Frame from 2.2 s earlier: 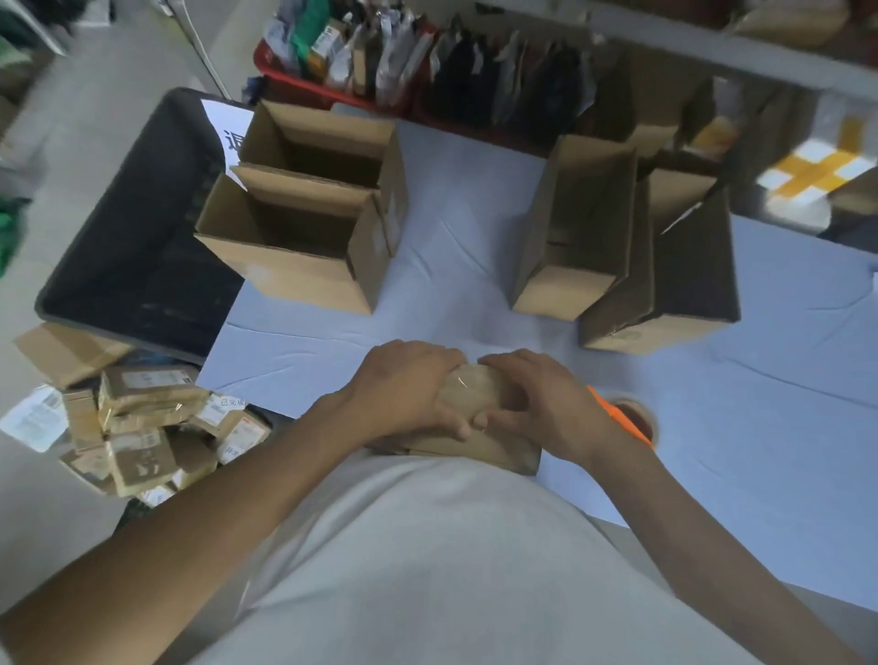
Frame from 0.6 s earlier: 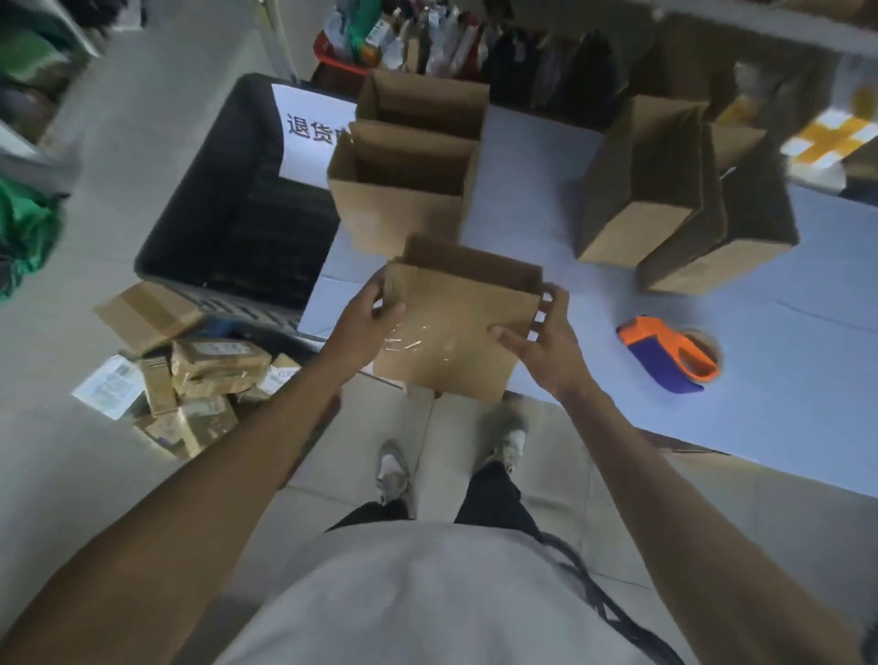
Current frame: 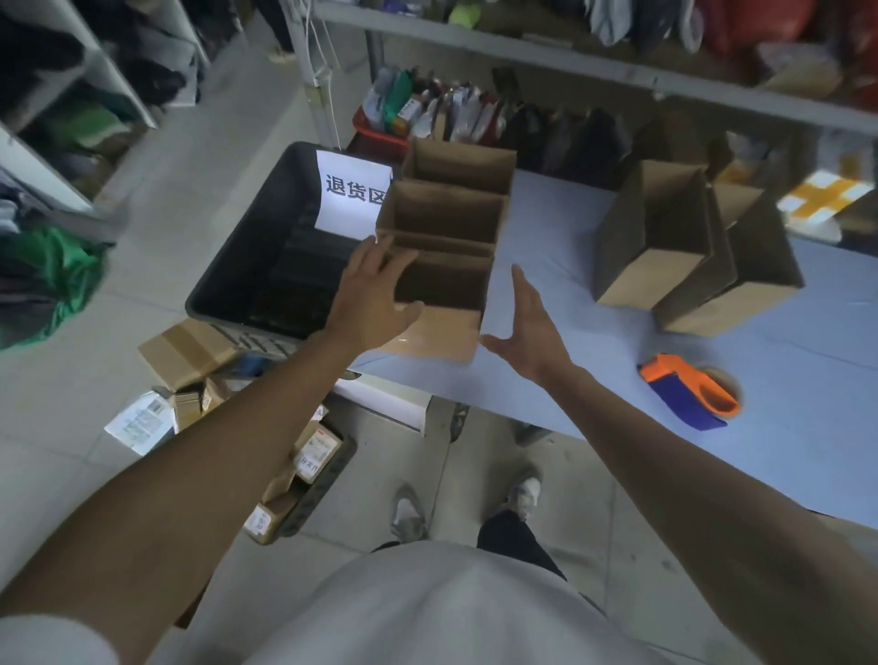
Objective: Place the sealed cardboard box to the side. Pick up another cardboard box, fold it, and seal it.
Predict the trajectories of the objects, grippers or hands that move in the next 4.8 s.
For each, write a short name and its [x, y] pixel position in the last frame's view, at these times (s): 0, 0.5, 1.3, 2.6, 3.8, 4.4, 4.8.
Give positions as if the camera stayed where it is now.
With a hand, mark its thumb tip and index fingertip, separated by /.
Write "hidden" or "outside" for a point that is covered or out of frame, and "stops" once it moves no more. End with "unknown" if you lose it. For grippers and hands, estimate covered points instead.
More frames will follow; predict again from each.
brown cardboard box: [436, 302] [393, 321] stops
brown cardboard box: [737, 263] [737, 260] [758, 257] [810, 363] [829, 425] [874, 393] [827, 331]
left hand: [422, 302]/[412, 253] [659, 292]/[674, 248] [750, 306]/[762, 254] [836, 349]/[782, 314] [788, 365]/[754, 349] [866, 403]/[835, 355] [799, 355]/[778, 310]
right hand: [475, 333]/[514, 267] [728, 312]/[788, 269] [791, 275]/[824, 290] [864, 333]/[846, 309] [857, 369]/[834, 361] outside outside/[872, 350]

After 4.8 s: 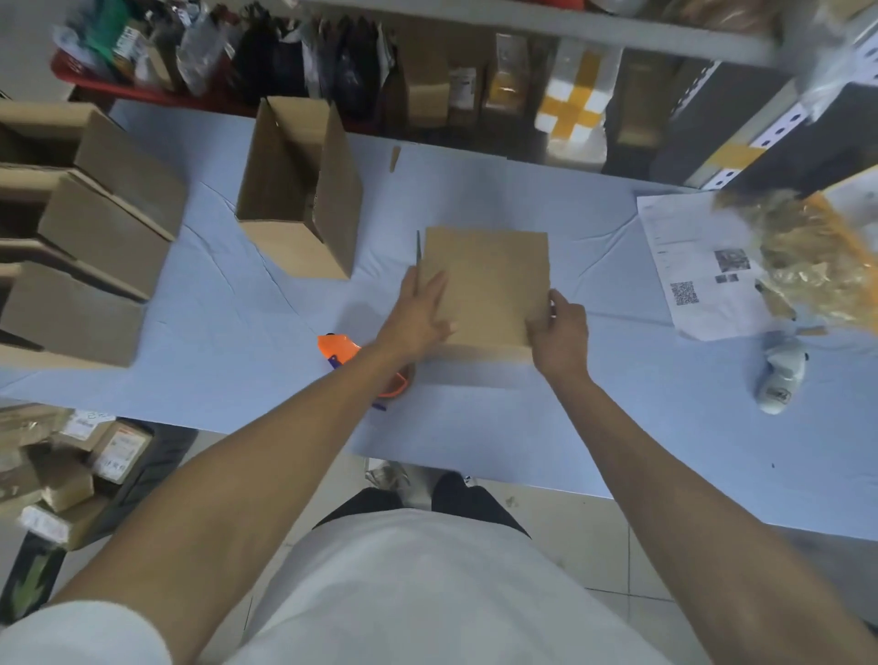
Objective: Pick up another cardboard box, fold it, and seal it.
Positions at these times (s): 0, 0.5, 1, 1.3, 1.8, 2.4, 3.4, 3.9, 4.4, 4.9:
brown cardboard box: [484, 292] [459, 286] [450, 287] [458, 284] [464, 298] [442, 343] [441, 344] [436, 344] stops
orange and blue tape dispenser: [359, 367] [360, 372] [399, 391] [501, 389] [585, 335] [566, 355] [570, 374] [526, 358] [559, 366] [549, 378]
left hand: [452, 324]/[440, 271] [416, 308]/[424, 264] [415, 312]/[422, 266] [416, 315]/[431, 264] [493, 337]/[497, 252] [529, 326]/[529, 337] [475, 327]/[440, 324] [503, 355]/[504, 352] [502, 351]/[510, 338] [505, 353]/[510, 358]
right hand: [538, 319]/[539, 307] [376, 388]/[381, 369] [370, 418]/[351, 384] [507, 416]/[522, 368] [587, 372]/[595, 323] [570, 389]/[569, 340] [589, 403]/[586, 376] [548, 381]/[550, 358] [571, 397]/[583, 370] [537, 416]/[548, 363]

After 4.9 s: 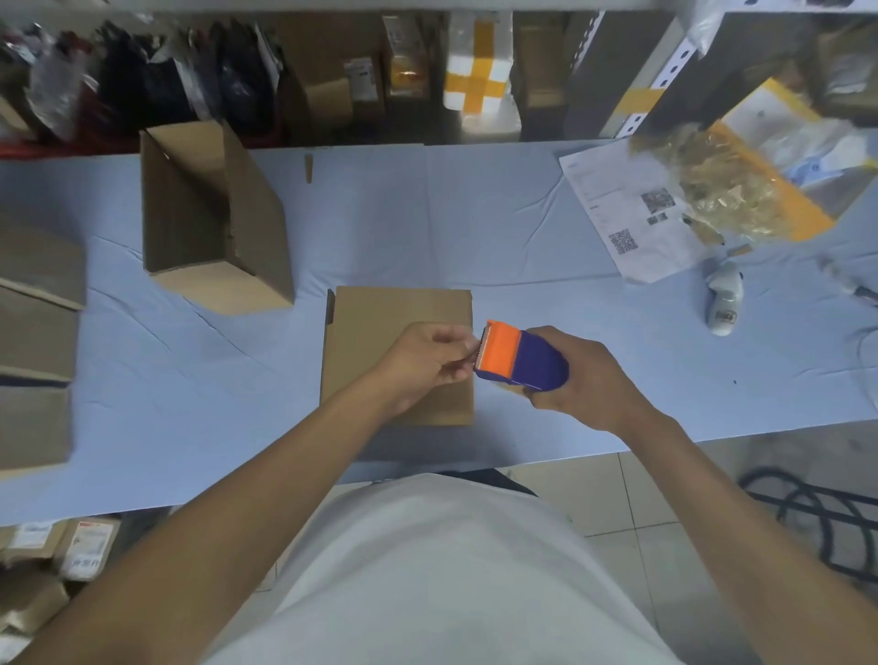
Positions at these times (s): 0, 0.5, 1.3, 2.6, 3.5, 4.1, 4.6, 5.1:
brown cardboard box: [398, 354] [400, 357] [397, 354] [396, 361] [391, 445] [387, 437] stops
orange and blue tape dispenser: [521, 358] [549, 373] [503, 374] [518, 339] [509, 356] stops
left hand: [473, 345]/[479, 349] [422, 365]/[425, 376] [436, 384]/[457, 380] [472, 366]/[463, 368] [392, 380]/[394, 386] [389, 410]/[391, 379] [388, 434]/[380, 387] [372, 382]/[375, 386]
right hand: [519, 399]/[517, 344] [569, 406]/[552, 367] [521, 401]/[520, 372] [512, 353]/[525, 333] [432, 371]/[427, 379] [402, 405]/[391, 374] [402, 416]/[392, 384] [393, 384]/[391, 381]

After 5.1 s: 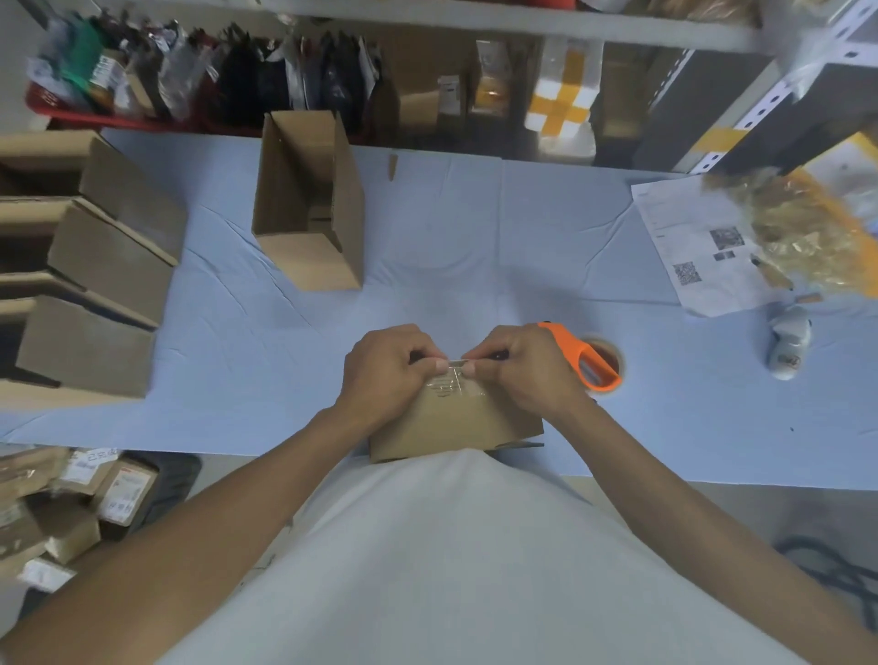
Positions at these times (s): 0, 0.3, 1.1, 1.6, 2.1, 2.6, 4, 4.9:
brown cardboard box: [453, 409] [451, 396] [440, 315] [443, 348] [468, 289] [462, 345] [450, 378] [460, 379]
left hand: [443, 359]/[446, 364] [443, 343]/[445, 347] [440, 338]/[438, 323] [435, 354]/[386, 284] [399, 238]/[398, 230] [416, 357]/[410, 292] [489, 369]/[466, 305] [456, 334]/[443, 309]
right hand: [461, 365]/[460, 362] [462, 364]/[464, 339] [470, 390]/[480, 374] [474, 348]/[500, 303] [554, 244]/[532, 254] [507, 359]/[527, 308] [511, 363]/[525, 351] [472, 337]/[483, 333]

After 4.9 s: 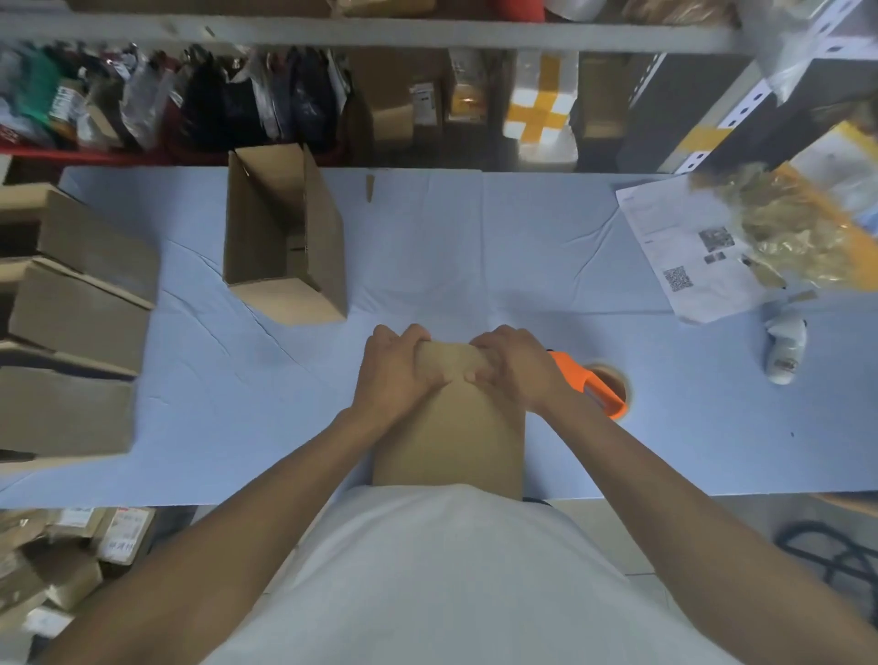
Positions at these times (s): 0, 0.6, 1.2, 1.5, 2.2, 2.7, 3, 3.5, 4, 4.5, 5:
brown cardboard box: [451, 418] [457, 411] [426, 401] [431, 390] [431, 391] [431, 391] [431, 391] [438, 389] [430, 390] [432, 392] [422, 390]
orange and blue tape dispenser: [591, 384] [591, 384] [579, 386] [584, 385] [578, 387] [579, 389] [583, 397] [614, 399] [590, 390] [553, 387] [538, 388]
left hand: [445, 370]/[430, 344] [456, 348]/[460, 345] [492, 431]/[493, 372] [504, 423]/[495, 390] [514, 353]/[529, 359] [527, 388]/[538, 383] [510, 384]/[519, 392] [447, 381]/[442, 387] [449, 366]/[448, 381] [519, 392]/[493, 391] [482, 385]/[498, 371]
right hand: [461, 373]/[473, 364] [483, 345]/[476, 350] [542, 381]/[537, 382] [588, 413]/[552, 372] [552, 411]/[573, 367] [553, 422]/[561, 364] [553, 425]/[559, 373] [597, 424]/[599, 388] [586, 413]/[587, 380] [563, 411]/[556, 380] [541, 396]/[544, 376]

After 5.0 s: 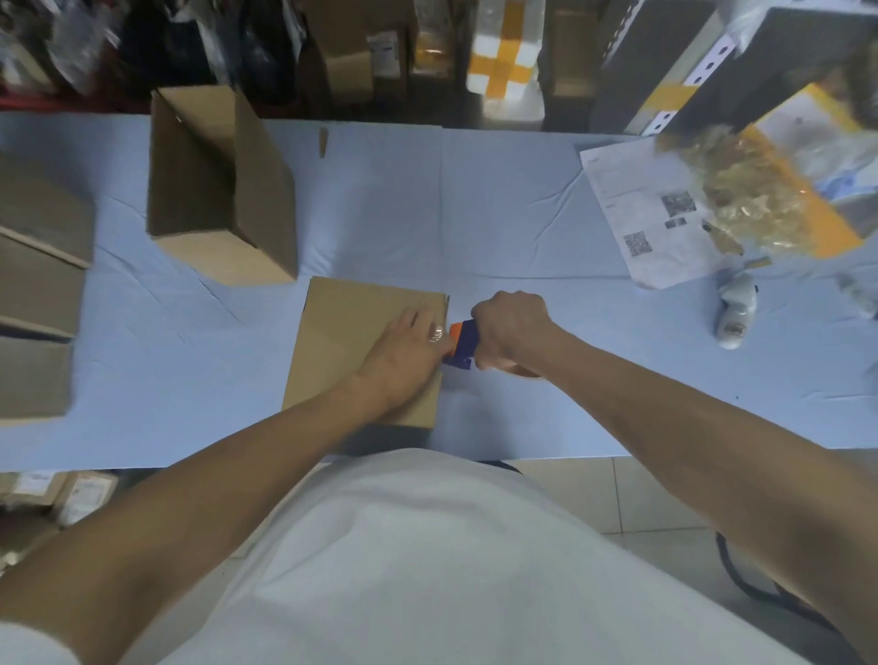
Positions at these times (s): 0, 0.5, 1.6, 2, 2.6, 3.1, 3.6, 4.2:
brown cardboard box: [366, 351] [370, 353] [382, 362] [383, 362] [383, 355] [367, 352] [358, 359] [395, 439]
orange and blue tape dispenser: [473, 346] [517, 341] [517, 424] [481, 414] [502, 368] [525, 384] stops
left hand: [427, 346]/[445, 333] [436, 348]/[452, 345] [414, 373]/[400, 379] [433, 395]/[452, 397] [449, 401]/[449, 395] [439, 416]/[430, 363] [414, 429]/[395, 363] [356, 423]/[368, 390]
right hand: [487, 358]/[491, 338] [518, 367]/[523, 331] [529, 450]/[524, 409] [501, 443]/[503, 410] [511, 373]/[521, 360] [443, 360]/[440, 325] [423, 383]/[419, 332] [397, 416]/[378, 390]

